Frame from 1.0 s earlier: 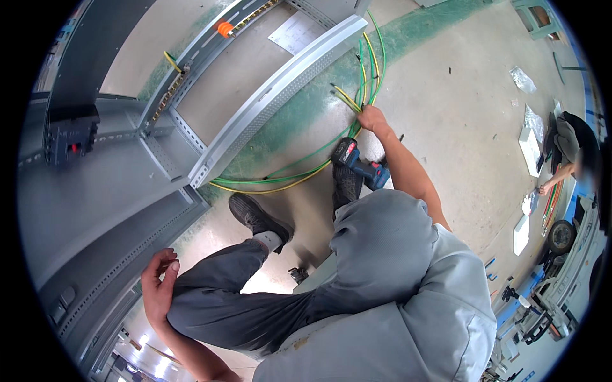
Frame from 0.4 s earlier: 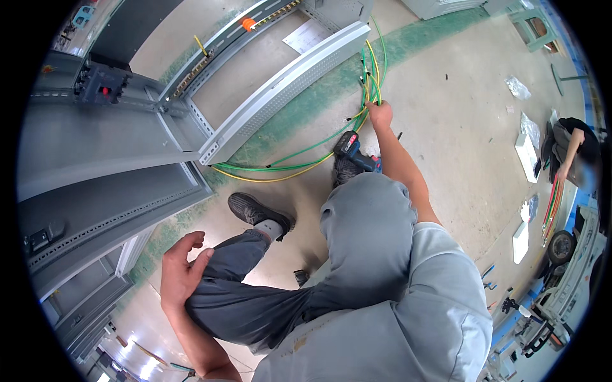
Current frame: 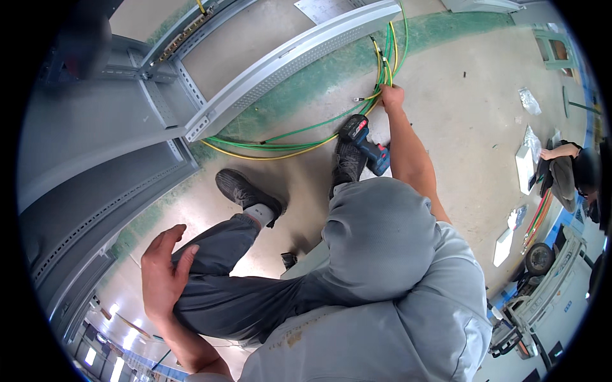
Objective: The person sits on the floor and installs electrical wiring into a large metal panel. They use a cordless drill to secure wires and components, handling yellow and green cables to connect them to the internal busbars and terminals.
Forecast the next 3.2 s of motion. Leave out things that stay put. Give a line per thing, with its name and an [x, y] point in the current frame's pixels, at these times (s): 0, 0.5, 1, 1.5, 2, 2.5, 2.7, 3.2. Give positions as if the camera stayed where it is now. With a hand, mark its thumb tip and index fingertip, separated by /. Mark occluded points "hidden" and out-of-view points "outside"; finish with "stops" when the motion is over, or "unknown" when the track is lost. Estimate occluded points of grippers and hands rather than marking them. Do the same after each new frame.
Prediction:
bunch of short yellow-green wires: [382, 80] [396, 86] [182, 158] [236, 191] [240, 195] [234, 183] [234, 173] [257, 160]
single short yellow-green wire: hidden hidden hidden [389, 58] [386, 64] [352, 78] [311, 141] [268, 161]
left hand: [194, 248]/[183, 228] [213, 238]/[196, 203] [213, 140]/[238, 146] [259, 182]/[269, 196] [265, 193]/[273, 204] [256, 173]/[265, 182] [251, 160]/[264, 166] [268, 165]/[255, 162]
right hand: [382, 84]/[385, 90] [392, 82]/[384, 89] [317, 95]/[313, 96] [377, 76]/[384, 72] [383, 80]/[387, 75] [354, 87]/[354, 90] [322, 131]/[324, 130] [364, 146]/[371, 130]

